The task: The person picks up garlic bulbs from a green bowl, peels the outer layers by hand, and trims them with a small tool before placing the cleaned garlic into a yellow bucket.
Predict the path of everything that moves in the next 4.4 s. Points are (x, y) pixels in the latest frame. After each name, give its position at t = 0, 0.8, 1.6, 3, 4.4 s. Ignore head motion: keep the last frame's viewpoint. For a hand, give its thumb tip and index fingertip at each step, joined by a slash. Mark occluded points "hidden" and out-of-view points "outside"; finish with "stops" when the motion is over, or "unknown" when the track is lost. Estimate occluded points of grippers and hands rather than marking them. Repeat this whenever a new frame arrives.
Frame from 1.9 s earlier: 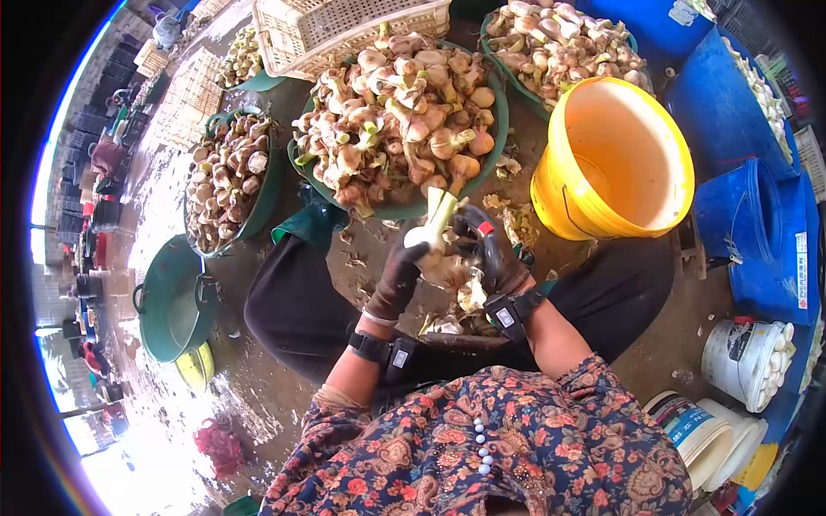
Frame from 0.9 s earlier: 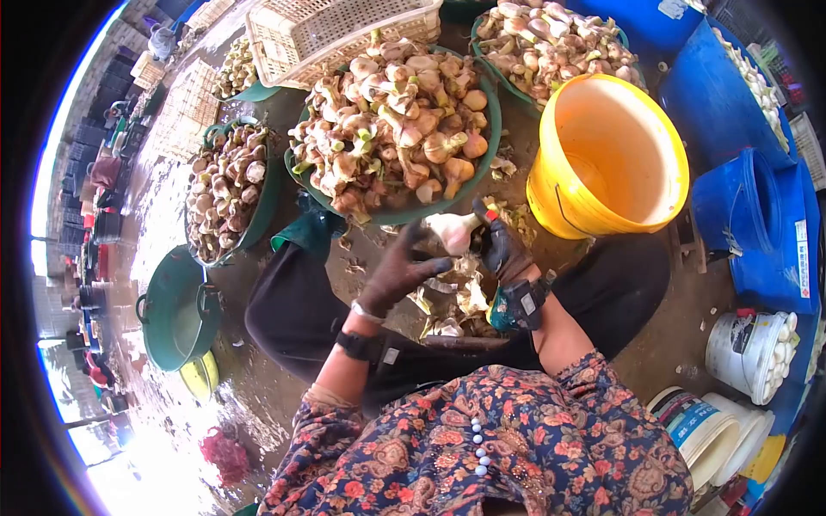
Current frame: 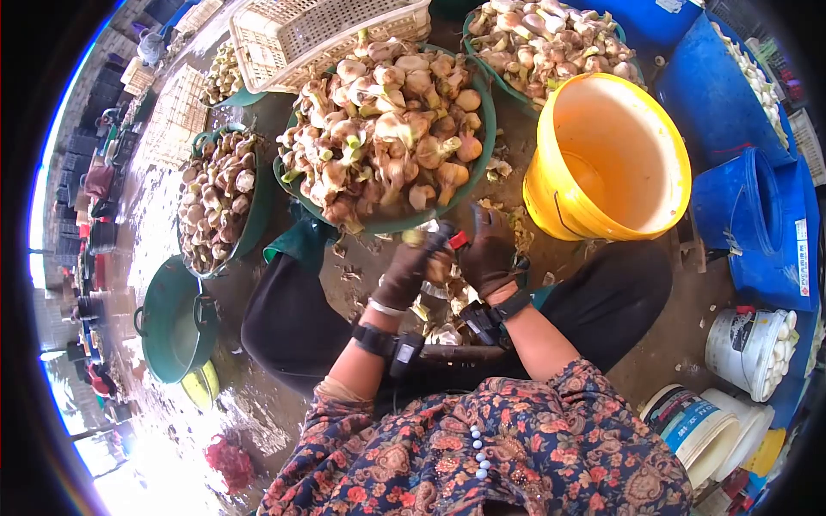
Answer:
garlic bulb: (432, 261) (430, 263) (441, 264) (466, 237) hidden
garlic bulb: (422, 196) (422, 196) (422, 196) (422, 196) (421, 262)
left hand: (435, 236)/(440, 229) (443, 282)/(430, 247) (434, 267)/(434, 258) (437, 291)/(438, 289) (434, 280)/(425, 242)
right hand: (459, 230)/(474, 208) (445, 247)/(445, 256) (442, 251)/(438, 259) (480, 219)/(467, 225) (448, 239)/(439, 248)

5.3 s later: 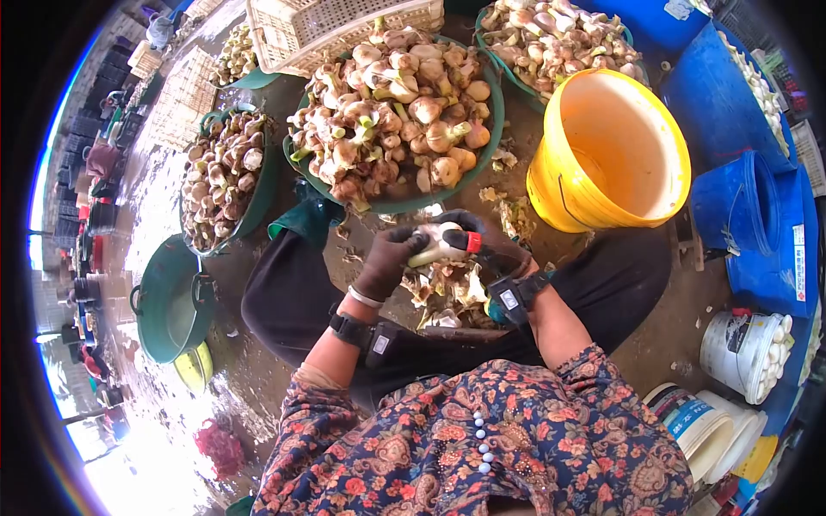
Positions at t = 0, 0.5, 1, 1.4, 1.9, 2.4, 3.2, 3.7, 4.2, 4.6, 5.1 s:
garlic bulb: (439, 241) (420, 234) (471, 217) (470, 208) (477, 209) (529, 170) hidden hidden hidden hidden hidden
garlic bulb: (444, 172) (444, 172) (444, 172) (444, 172) (444, 172) (444, 172) (445, 227) (450, 223) (440, 226) (453, 224) (489, 183)
left hand: (428, 241)/(432, 234) (408, 227)/(421, 230) (367, 250)/(374, 229) (438, 219)/(433, 214) (451, 214)/(459, 219) (437, 222)/(424, 199) (457, 245)/(449, 209) (456, 240)/(445, 203) (426, 234)/(423, 215) (424, 244)/(429, 241) (433, 217)/(414, 196)
right hand: (444, 241)/(436, 225) (438, 238)/(436, 227) (506, 191)/(488, 215) (506, 192)/(484, 211) (494, 182)/(473, 200) (541, 168)/(513, 167) (452, 209)/(454, 222) (469, 199)/(445, 221) (445, 246)/(439, 206) (471, 200)/(467, 209) (521, 177)/(490, 194)

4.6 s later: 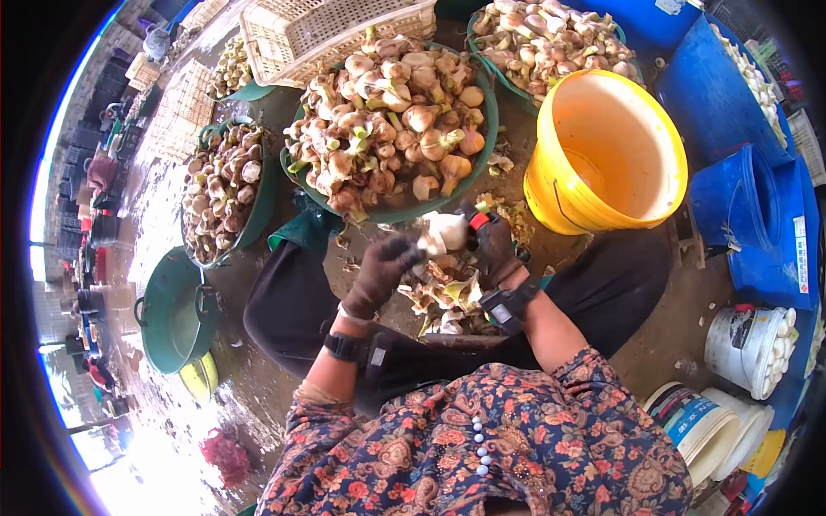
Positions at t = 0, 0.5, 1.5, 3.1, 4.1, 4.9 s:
garlic bulb: (448, 232) (482, 190) hidden hidden hidden hidden
garlic bulb: (426, 187) (426, 187) (424, 221) (419, 233) (456, 236) (457, 220)
left hand: (419, 254)/(424, 250) (429, 225)/(409, 205) (439, 244)/(427, 215) (412, 231)/(416, 223) (446, 256)/(441, 253) (443, 222)/(443, 228)
right hand: (464, 207)/(462, 217) (514, 183)/(484, 201) (458, 212)/(447, 225) (442, 232)/(444, 222) (471, 206)/(472, 220) (465, 212)/(479, 217)

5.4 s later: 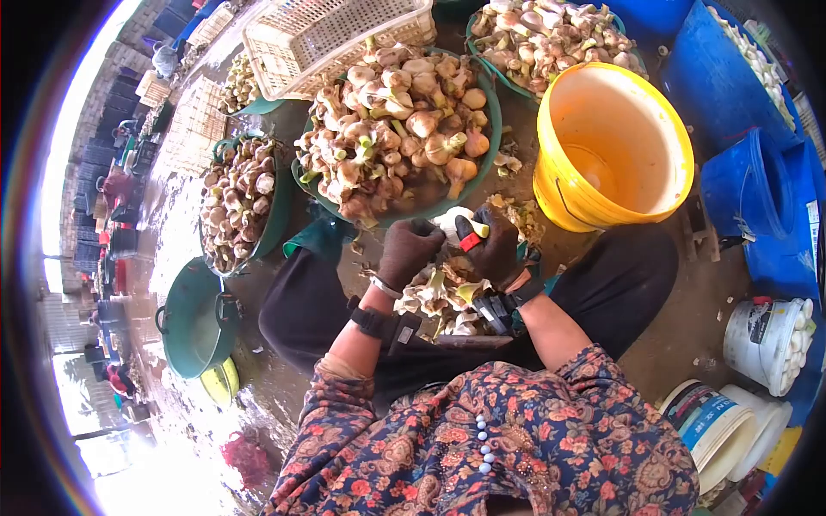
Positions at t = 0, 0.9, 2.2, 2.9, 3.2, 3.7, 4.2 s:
garlic bulb: (456, 224) (450, 236) (469, 210) (609, 183) hidden hidden hidden
garlic bulb: (461, 170) (461, 170) (461, 170) (456, 177) (451, 219) (430, 242) (434, 244)
left hand: (439, 231)/(434, 237) (415, 244)/(402, 242) (426, 244)/(413, 245) (460, 197)/(446, 196) (463, 244)/(447, 200) (442, 259)/(434, 226) (445, 269)/(435, 228)
right hand: (461, 220)/(477, 221) (474, 215)/(480, 223) (498, 199)/(477, 204) (486, 187)/(485, 195) (460, 211)/(442, 224) (460, 218)/(457, 238) (450, 234)/(462, 244)

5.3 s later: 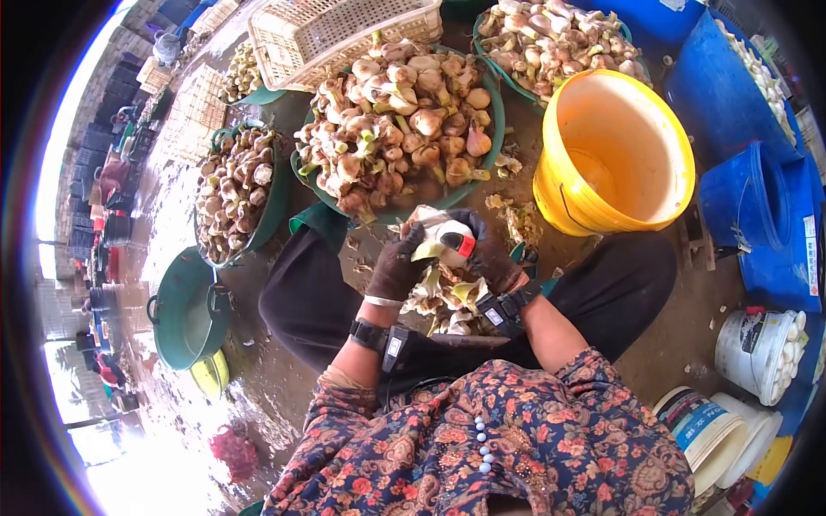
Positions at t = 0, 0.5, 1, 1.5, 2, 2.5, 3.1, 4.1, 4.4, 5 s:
garlic bulb: (445, 240) (469, 232) (492, 213) (481, 215) (610, 191) stops
garlic bulb: (458, 172) (458, 172) (458, 172) (458, 172) (463, 170) (462, 175) (453, 219) (448, 226) (443, 224) (465, 220)
left hand: (433, 252)/(428, 229) (412, 257)/(414, 251) (380, 236)/(391, 227) (460, 240)/(460, 236) (468, 183)/(467, 157) (467, 185)/(470, 163) (460, 238)/(451, 207) (431, 223)/(441, 216) (420, 228)/(422, 212) (437, 276)/(427, 236)
right hand: (441, 243)/(444, 218) (485, 206)/(471, 212) (508, 204)/(490, 205) (515, 185)/(487, 189) (506, 174)/(484, 194) (494, 187)/(488, 206) (464, 212)/(471, 223) (467, 217)/(452, 204) (450, 244)/(437, 216) (485, 198)/(476, 196)

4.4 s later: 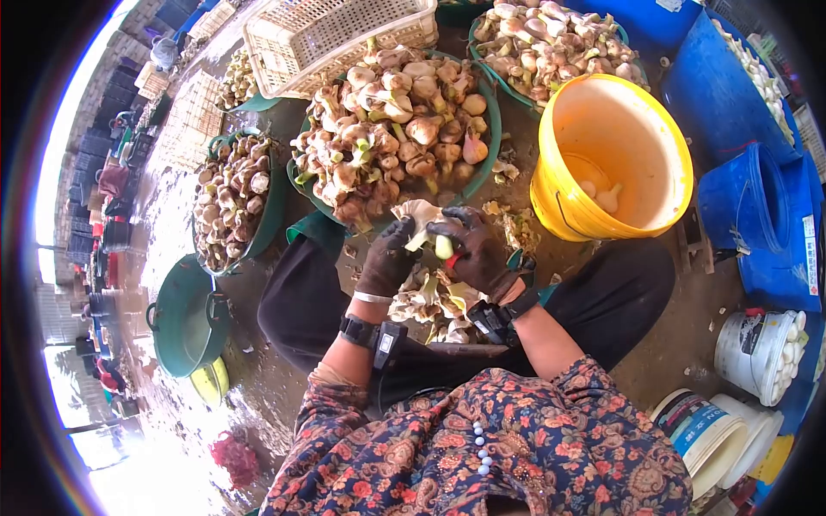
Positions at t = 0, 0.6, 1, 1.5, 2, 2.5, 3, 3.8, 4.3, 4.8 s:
garlic bulb: (439, 235) (461, 229) (467, 232) (468, 236) (592, 108) (618, 184) hidden hidden hidden hidden
garlic bulb: hidden hidden hidden hidden hidden (447, 212) (438, 234) (448, 247) (424, 237) (460, 237)
left hand: (416, 239)/(418, 222) (434, 287)/(424, 247) (443, 286)/(443, 278) (449, 238)/(450, 225) (430, 183)/(437, 158) (460, 223)/(447, 206) (431, 239)/(444, 229) (455, 256)/(451, 241) (420, 235)/(427, 226) (439, 253)/(431, 225)
right hand: (446, 255)/(432, 227) (481, 208)/(472, 206) (488, 208)/(473, 210) (484, 205)/(470, 220) (550, 173)/(507, 176) (463, 216)/(469, 214) (466, 219)/(454, 232) (459, 242)/(469, 231) (443, 253)/(446, 229) (473, 211)/(467, 213)

